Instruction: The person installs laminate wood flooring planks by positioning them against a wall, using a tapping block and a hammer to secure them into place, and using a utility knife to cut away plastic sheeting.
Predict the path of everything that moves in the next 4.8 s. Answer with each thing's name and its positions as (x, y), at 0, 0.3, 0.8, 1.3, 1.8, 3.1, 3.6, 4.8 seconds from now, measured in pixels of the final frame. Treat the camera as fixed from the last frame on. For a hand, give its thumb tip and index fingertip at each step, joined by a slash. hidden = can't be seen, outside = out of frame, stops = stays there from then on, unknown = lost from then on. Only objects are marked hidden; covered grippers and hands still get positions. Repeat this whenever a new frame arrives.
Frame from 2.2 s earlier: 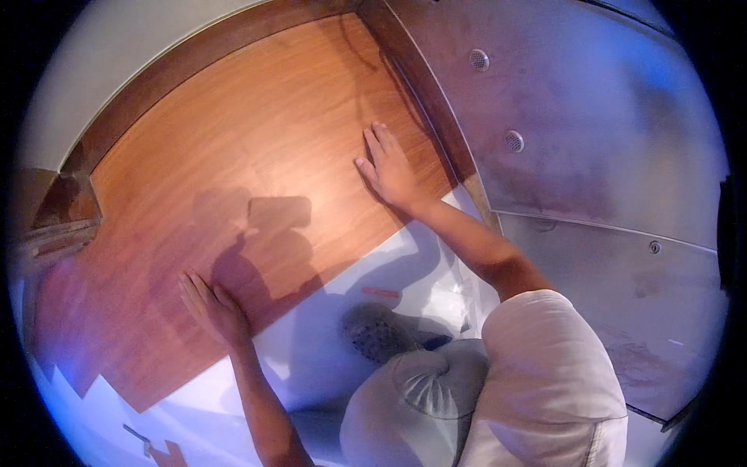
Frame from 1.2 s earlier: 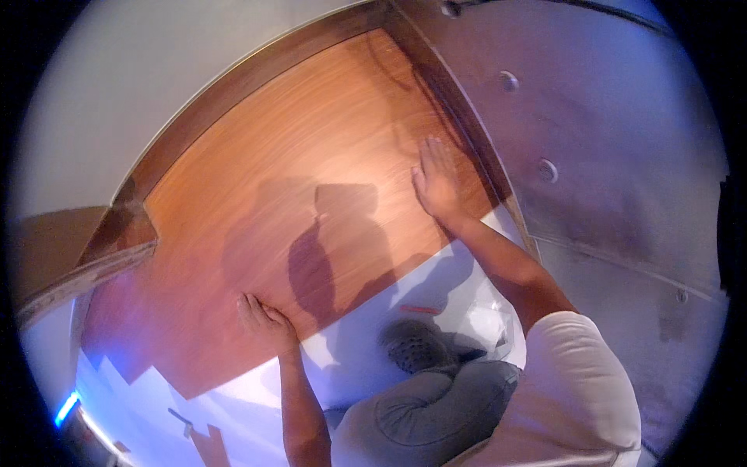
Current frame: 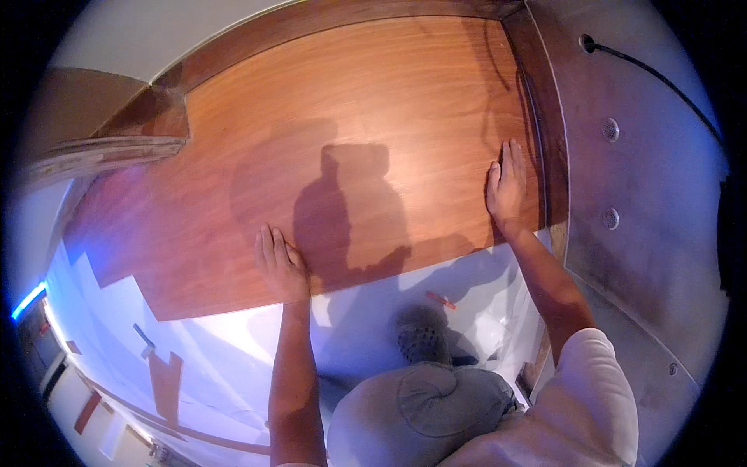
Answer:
left hand: (285, 245)/(276, 229) (286, 243)/(277, 228) (281, 254)/(261, 240) (280, 246)/(257, 229) (284, 240)/(266, 225) (300, 265)/(284, 244) (312, 259)/(300, 239) outside
right hand: (497, 164)/(507, 143) (497, 163)/(508, 143) (494, 174)/(504, 151) (493, 179)/(503, 152) (496, 175)/(506, 151) (524, 235)/(539, 222) (457, 189)/(463, 164) (405, 193)/(395, 162)

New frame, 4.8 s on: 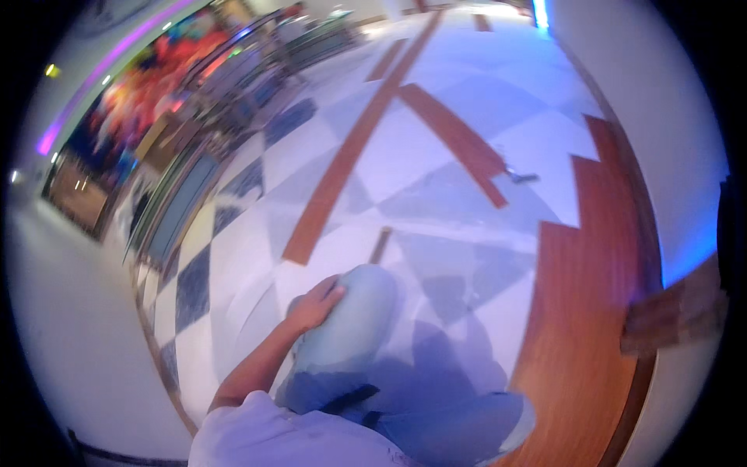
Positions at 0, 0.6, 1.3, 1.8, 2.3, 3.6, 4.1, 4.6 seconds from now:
left hand: (342, 290)/(338, 279) (333, 278)/(333, 278) (242, 303)/(256, 309) (141, 14)/(144, 10) unknown
right hand: (520, 461)/(535, 459) (504, 396)/(524, 391) (240, 225)/(262, 235) (477, 300)/(491, 312) (488, 73)/(494, 79) (441, 43)/(446, 44) (405, 12)/(409, 14) (367, 20)/(368, 23)

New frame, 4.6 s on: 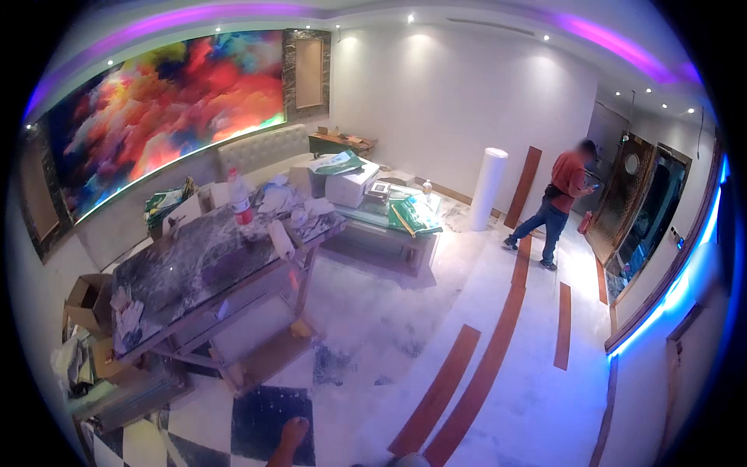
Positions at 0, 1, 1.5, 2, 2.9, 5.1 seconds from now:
claw hammer: (292, 235) (276, 239) (276, 214) (370, 215) (499, 272) (509, 258)
left hand: (301, 421)/(301, 425) (286, 256)/(288, 258) (289, 230)/(287, 233) (360, 252)/(358, 253) (353, 296)/(349, 299) (510, 221)/(508, 223)
right hand: outside (465, 360)/(466, 363) (414, 362)/(417, 368) (383, 253)/(389, 251) (491, 288)/(493, 282) (500, 261)/(503, 265)

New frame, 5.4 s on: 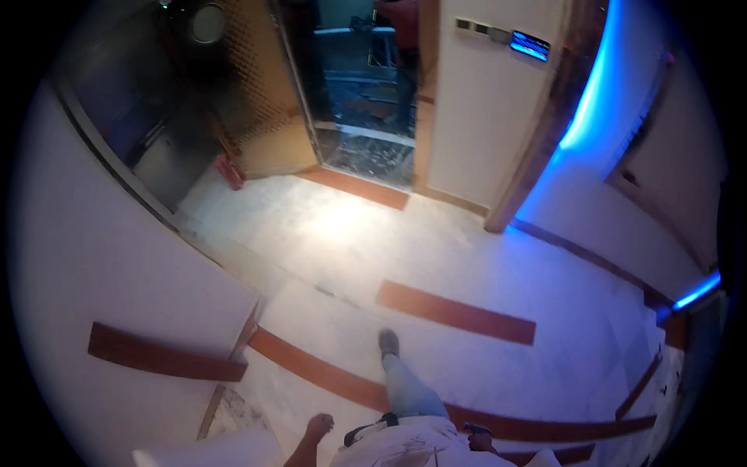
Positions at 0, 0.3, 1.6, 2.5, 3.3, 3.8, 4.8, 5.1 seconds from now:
claw hammer: (476, 435) (467, 344) (397, 213) (383, 126) (417, 100) (417, 104) (430, 99) (443, 108)
left hand: (335, 415)/(338, 416) (304, 370)/(308, 372) (292, 210)/(291, 213) (347, 108)/(348, 110) (377, 4)/outside (394, 1)/(400, 0) (419, 31)/(419, 33) (421, 45)/(422, 47)
right hand: (473, 434)/(470, 426) (459, 336)/(460, 338) (395, 212)/(394, 214) (378, 127)/(382, 125) (412, 98)/(416, 99) (416, 101)/(415, 104) (427, 98)/(427, 100) (441, 107)/(442, 109)

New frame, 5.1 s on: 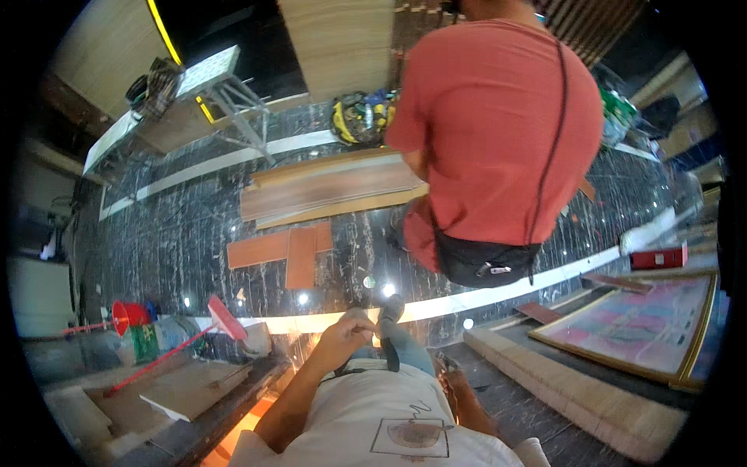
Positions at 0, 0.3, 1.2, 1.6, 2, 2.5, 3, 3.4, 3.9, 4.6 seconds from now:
claw hammer: (445, 375) (458, 356) hidden hidden (428, 250) (432, 156) (411, 111) (428, 101) (434, 149) (394, 224)
white rectangular tapping block: hidden (415, 118) (415, 118) (415, 118) (415, 118) (415, 118) (408, 116) (416, 102) (404, 149) (336, 222)
left hand: (368, 331)/(371, 329) (353, 317)/(353, 316) (297, 228)/(294, 231) (296, 203)/(294, 202) (294, 204)/(290, 208) (337, 236)/(332, 245) (369, 191)/(366, 198) (366, 217)/(362, 225) (333, 240)/(326, 239) (333, 200)/(329, 208)
right hand: (441, 374)/(442, 374) (453, 356)/(456, 358) (410, 325)/(412, 328) (403, 295)/(405, 299) (416, 241)/(420, 245) (426, 155)/(434, 159) (413, 116)/(415, 114) (426, 105)/(429, 104) (422, 149)/(427, 153) (378, 221)/(388, 229)

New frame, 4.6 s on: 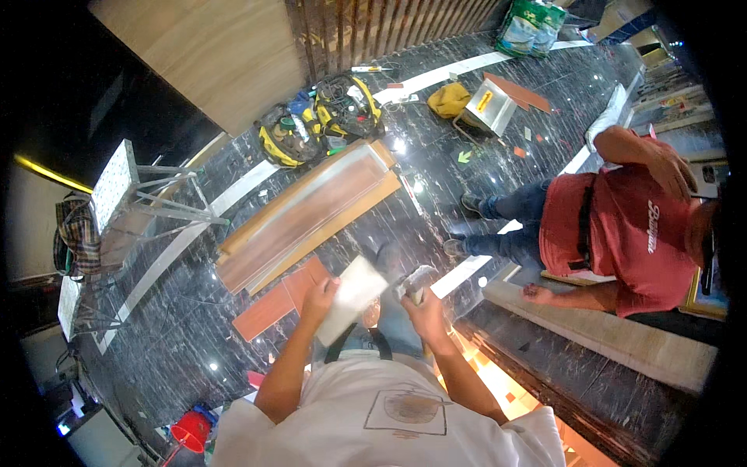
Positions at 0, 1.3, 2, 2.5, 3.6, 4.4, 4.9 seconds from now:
claw hammer: (417, 290) (434, 412) (428, 449) (430, 463) outside (523, 445) (562, 418)
white rectangular tapping block: (350, 300) (363, 363) (400, 371) hidden (494, 425) (539, 403) (588, 367)
left hand: (337, 282)/(333, 284) (364, 351)/(360, 356) (404, 361)/(387, 353) (457, 396)/(444, 389) (498, 416)/(486, 413) (542, 392)/(531, 392) (586, 357)/(580, 360)
right hand: (401, 296)/(411, 296) (434, 422)/(433, 423) (429, 444)/(426, 444) (432, 455)/(430, 456) outside/(469, 466) (519, 448)/(526, 439) (560, 417)/(567, 408)

